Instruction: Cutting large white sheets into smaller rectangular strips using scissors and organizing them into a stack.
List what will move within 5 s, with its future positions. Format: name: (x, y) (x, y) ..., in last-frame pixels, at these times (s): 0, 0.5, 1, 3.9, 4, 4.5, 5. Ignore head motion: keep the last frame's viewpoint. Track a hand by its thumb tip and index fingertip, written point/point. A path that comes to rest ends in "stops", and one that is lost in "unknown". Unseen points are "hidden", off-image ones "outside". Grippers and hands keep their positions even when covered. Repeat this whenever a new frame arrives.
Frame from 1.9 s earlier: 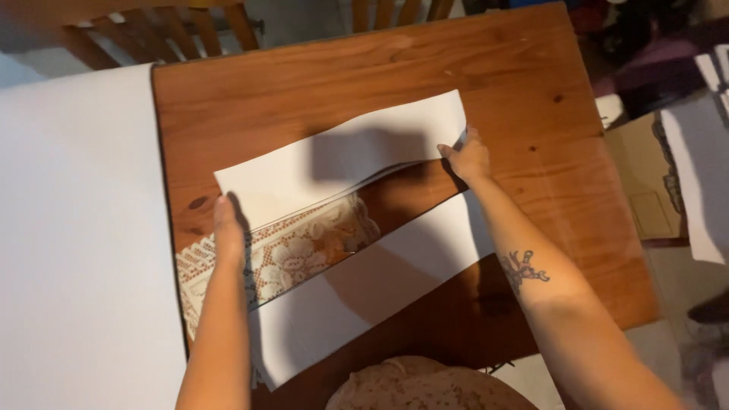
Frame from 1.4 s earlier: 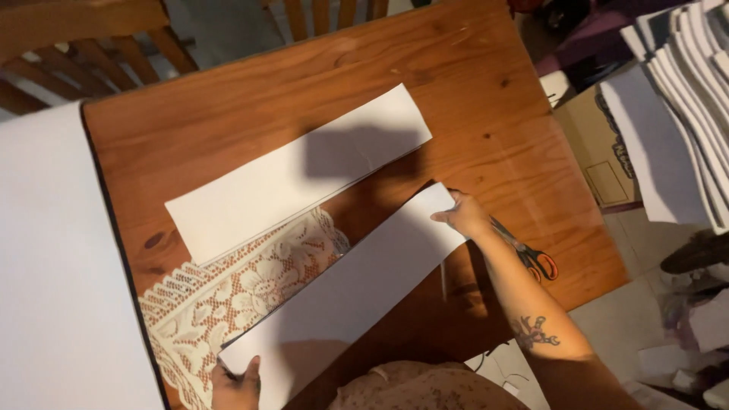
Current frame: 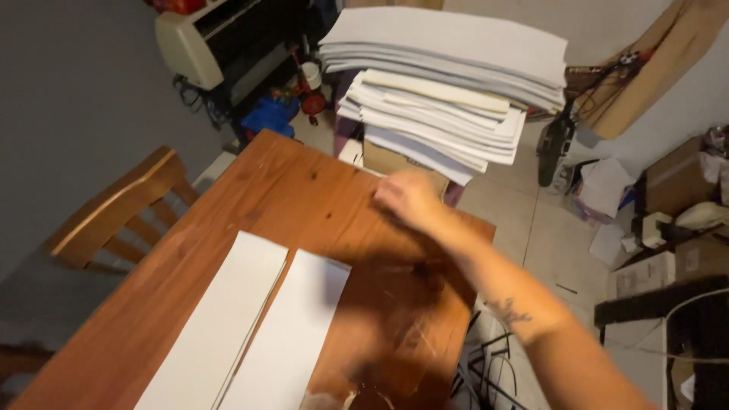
bundle of white paper strips: (444, 40) (452, 24) (455, 8) (417, 28) (353, 160) (361, 314) (337, 307)
right hand: (377, 191)/(379, 187) (435, 59)/(432, 43) (452, 37)/(433, 27) (398, 57)/(379, 37) (371, 206)/(355, 194) (382, 222)/(387, 211) (370, 208)/(365, 203)

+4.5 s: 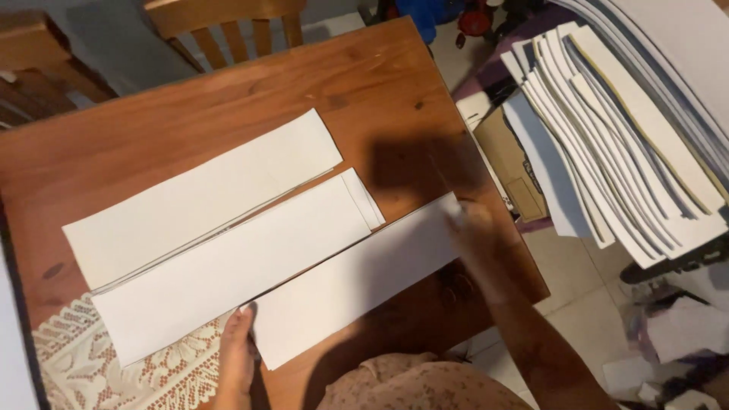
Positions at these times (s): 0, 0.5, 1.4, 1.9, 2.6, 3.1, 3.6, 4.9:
bundle of white paper strips: (359, 279) (349, 259) (217, 175) (208, 185) stops
bundle of white paper strips: hidden hidden (704, 61) (708, 76) (285, 217) (269, 236) (226, 241) (303, 206)
left hand: (251, 309)/(255, 306) (212, 320)/(203, 316) unknown
right hand: (445, 211)/(459, 203) (446, 193)/(445, 182) (322, 124)/(330, 98) (613, 43)/(633, 19) (276, 270)/(269, 260) (386, 157)/(397, 165) (369, 177)/(373, 160) (631, 42)/(652, 29)

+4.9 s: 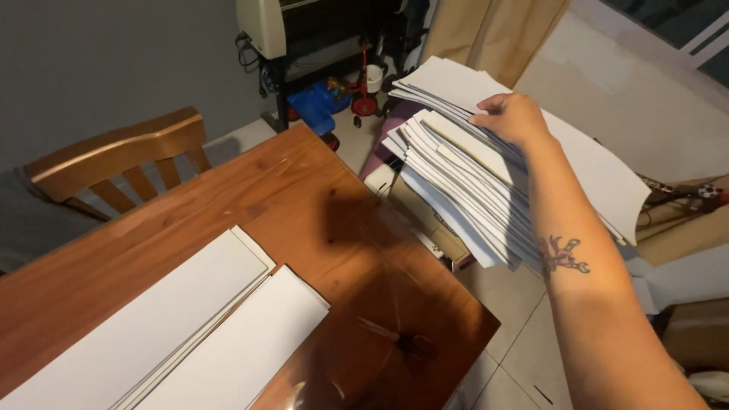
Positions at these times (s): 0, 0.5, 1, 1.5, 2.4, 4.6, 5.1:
bundle of white paper strips: (530, 131) (538, 131) (527, 135) (284, 264) (249, 361) (168, 320) (168, 320)
bundle of white paper strips: hidden hidden hidden hidden hidden (295, 193) (252, 327)
right hand: (469, 120)/(479, 108) (467, 128)/(477, 109) (481, 129)/(477, 101) (277, 312)/(280, 275) (334, 276)/(346, 275) (328, 250)/(317, 228) (262, 344)/(257, 340)

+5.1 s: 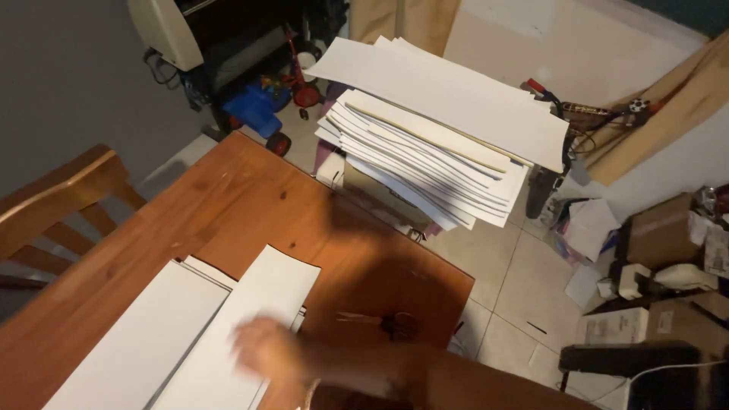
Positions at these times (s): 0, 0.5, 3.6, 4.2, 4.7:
bundle of white paper strips: (233, 342) (204, 399) outside outside outside
right hand: (248, 356)/(241, 353) (283, 270)/(301, 271) (309, 299)/(308, 281) (268, 312)/(273, 296) (262, 291)/(257, 256)

